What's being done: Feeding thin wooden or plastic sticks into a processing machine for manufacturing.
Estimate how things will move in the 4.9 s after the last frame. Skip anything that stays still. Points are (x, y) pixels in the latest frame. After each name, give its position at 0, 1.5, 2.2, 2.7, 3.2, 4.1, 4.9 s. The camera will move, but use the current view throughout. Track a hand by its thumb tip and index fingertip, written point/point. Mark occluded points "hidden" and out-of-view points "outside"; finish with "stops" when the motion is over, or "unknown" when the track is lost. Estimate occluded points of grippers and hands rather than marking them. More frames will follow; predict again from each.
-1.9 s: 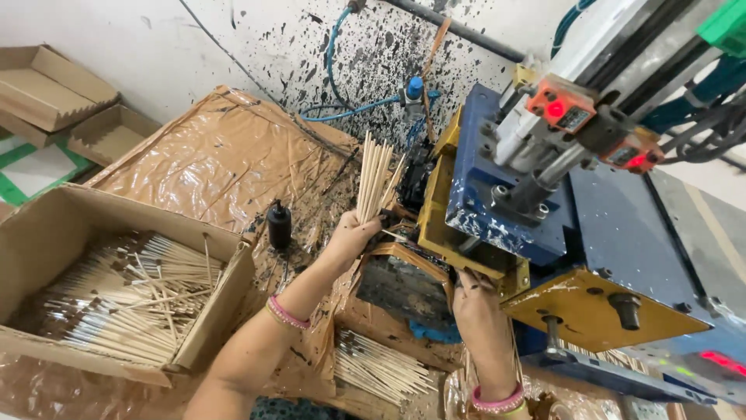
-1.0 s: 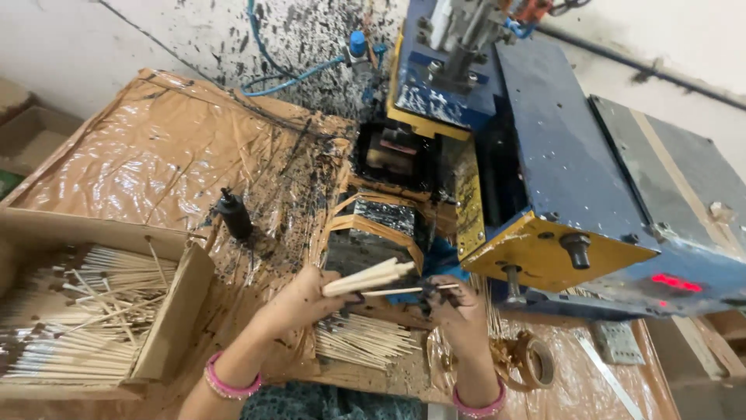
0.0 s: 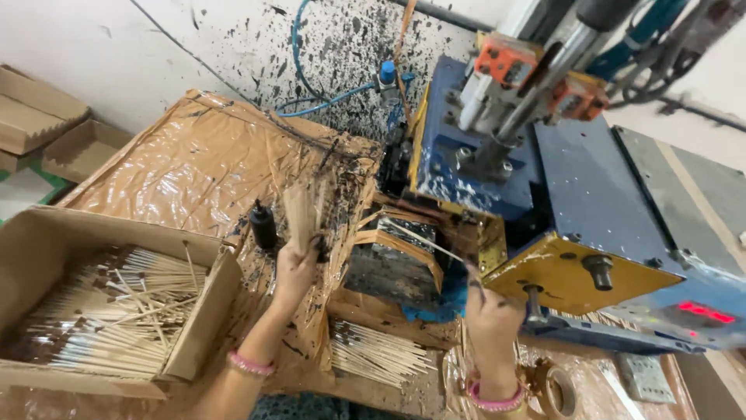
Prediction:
bunch of thin wooden sticks: (302, 219) (316, 237) (353, 247) (348, 165) (287, 243) (337, 160) (262, 296)
thin wooden stick: hidden hidden (399, 280) (389, 222) (470, 244) hidden hidden
left hand: (315, 246)/(322, 238) (324, 254)/(332, 246) (336, 281)/(349, 275) (355, 204)/(358, 210) (305, 266)/(311, 261) (351, 201)/(353, 201) (277, 303)/(278, 302)
right hand: (473, 276)/(470, 268) (464, 274)/(458, 262) (446, 286)/(447, 275) (440, 258)/(431, 235) (507, 310)/(512, 303) (435, 244)/(423, 224) (518, 327)/(529, 314)

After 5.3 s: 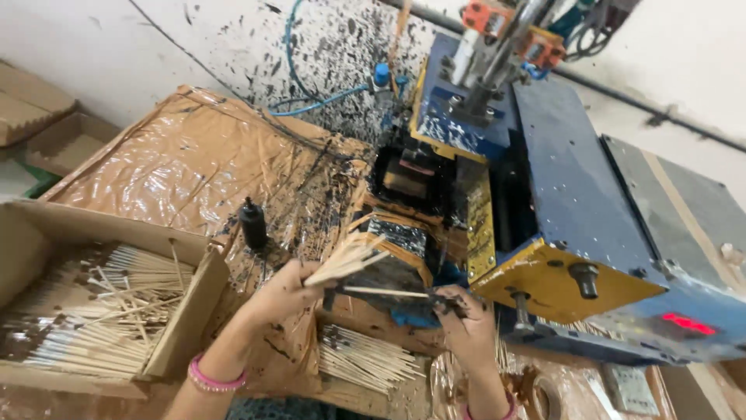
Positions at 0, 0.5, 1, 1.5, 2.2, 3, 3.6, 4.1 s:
bunch of thin wooden sticks: (346, 260) (320, 166) (248, 246) (344, 266) (323, 169) (364, 315) (330, 167) (265, 223)
thin wooden stick: (387, 292) (376, 225) hidden hidden hidden hidden hidden hidden
thin wooden stick: hidden hidden hidden (392, 291) (386, 224) hidden hidden hidden
thin wooden stick: hidden hidden hidden hidden hidden (380, 316) (375, 224) (453, 246)
left hand: (322, 292)/(334, 288) (337, 208)/(339, 213) (269, 277)/(274, 270) (327, 294)/(338, 292) (340, 205)/(337, 217) (348, 331)/(335, 330) (341, 208)/(345, 214) (278, 252)/(283, 243)
right hand: (437, 305)/(435, 294) (426, 264)/(419, 236) (500, 316)/(499, 310) (435, 300)/(439, 290) (425, 247)/(423, 234) (413, 320)/(414, 306) (424, 259)/(418, 233) (490, 308)/(491, 296)

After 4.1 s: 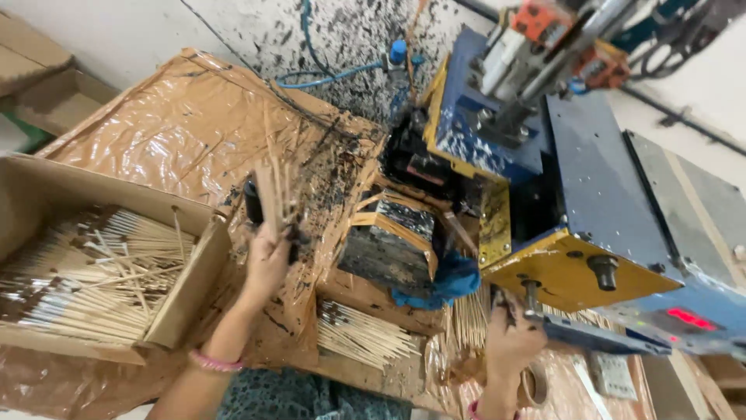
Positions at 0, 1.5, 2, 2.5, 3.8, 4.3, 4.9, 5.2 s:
bunch of thin wooden sticks: (274, 202) (292, 201) (375, 282) (339, 145) (327, 158) (344, 152) (340, 291) (344, 243)
thin wooden stick: hidden hidden (390, 298) (389, 208) hidden hidden hidden hidden
thin wooden stick: hidden hidden hidden hidden (382, 216) (396, 208) hidden hidden
left hand: (286, 232)/(292, 223) (301, 231)/(308, 230) (346, 303)/(342, 299) (347, 187)/(349, 194) (333, 193)/(334, 202) (352, 190)/(352, 195) (329, 300)/(321, 307) (331, 269)/(340, 270)
right hand: (496, 299)/(498, 288) (483, 292)/(485, 282) (437, 306)/(441, 288) (436, 245)/(426, 221) (424, 244)/(414, 225) (433, 232)/(429, 214) (458, 320)/(469, 302) (439, 281)/(441, 274)

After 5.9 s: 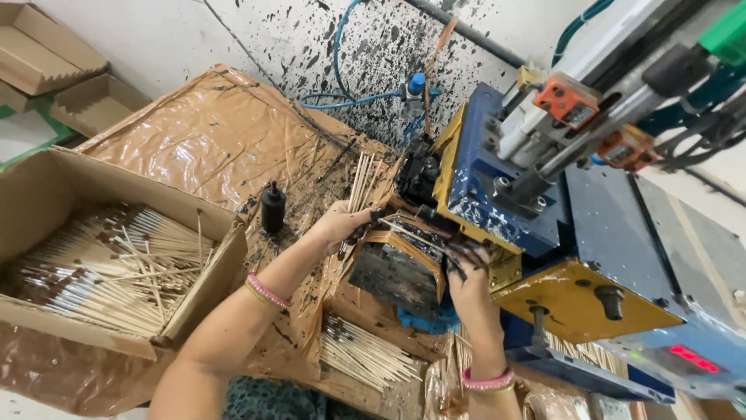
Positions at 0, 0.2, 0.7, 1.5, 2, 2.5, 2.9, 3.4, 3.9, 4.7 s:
bunch of thin wooden sticks: (364, 184) (336, 232) (383, 346) (363, 177) (295, 250) (361, 201) (363, 173) (288, 229) (381, 259) (354, 186)
thin wooden stick: (414, 237) (421, 254) hidden hidden hidden hidden hidden hidden hidden hidden
thin wooden stick: hidden hidden (408, 342) (412, 236) (523, 351) hidden hidden hidden hidden hidden
thin wooden stick: hidden hidden hidden hidden hidden (407, 254) (406, 230) hidden hidden hidden
thin wooden stick: hidden hidden hidden hidden hidden hidden hidden hidden (413, 298) (411, 236)
left hand: (376, 212)/(373, 221) (335, 247)/(341, 245) (363, 351)/(346, 347) (375, 210)/(373, 221) (304, 276)/(308, 282) (359, 236)/(351, 249) (375, 208)/(375, 212) (297, 257)/(301, 260) (362, 283)/(366, 291) (363, 210)/(363, 219)
right hand: (454, 265)/(449, 248) (464, 290)/(460, 275) (432, 353)/(439, 332) (450, 271)/(446, 253) (520, 372)/(534, 363) (453, 287)/(450, 272) (448, 275)/(443, 250) (519, 352)/(525, 345) (462, 317)/(465, 307) (458, 277)/(457, 265)

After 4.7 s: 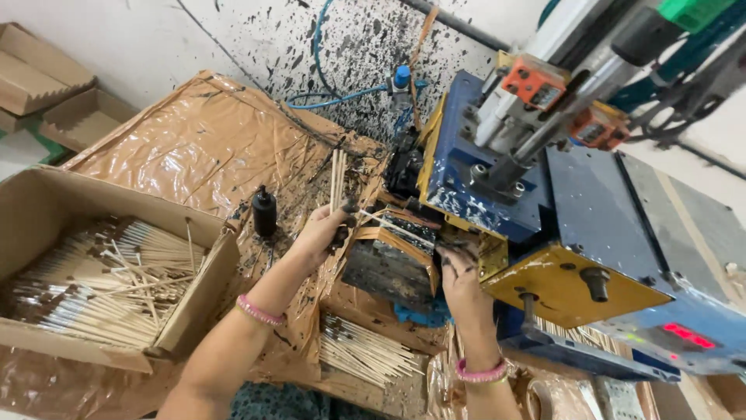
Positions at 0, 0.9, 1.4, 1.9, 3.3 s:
bunch of thin wooden sticks: (338, 182) (344, 182) (364, 178) (300, 214) (320, 196)
thin wooden stick: hidden (395, 236) (396, 227) (515, 320) hidden
left hand: (349, 206)/(350, 216) (348, 211)/(338, 228) (356, 206)/(347, 221) (301, 247)/(307, 241) (309, 228)/(315, 234)
right hand: (448, 267)/(446, 254) (433, 261)/(425, 247) (442, 262)/(431, 239) (519, 340)/(525, 334) (514, 320)/(522, 313)

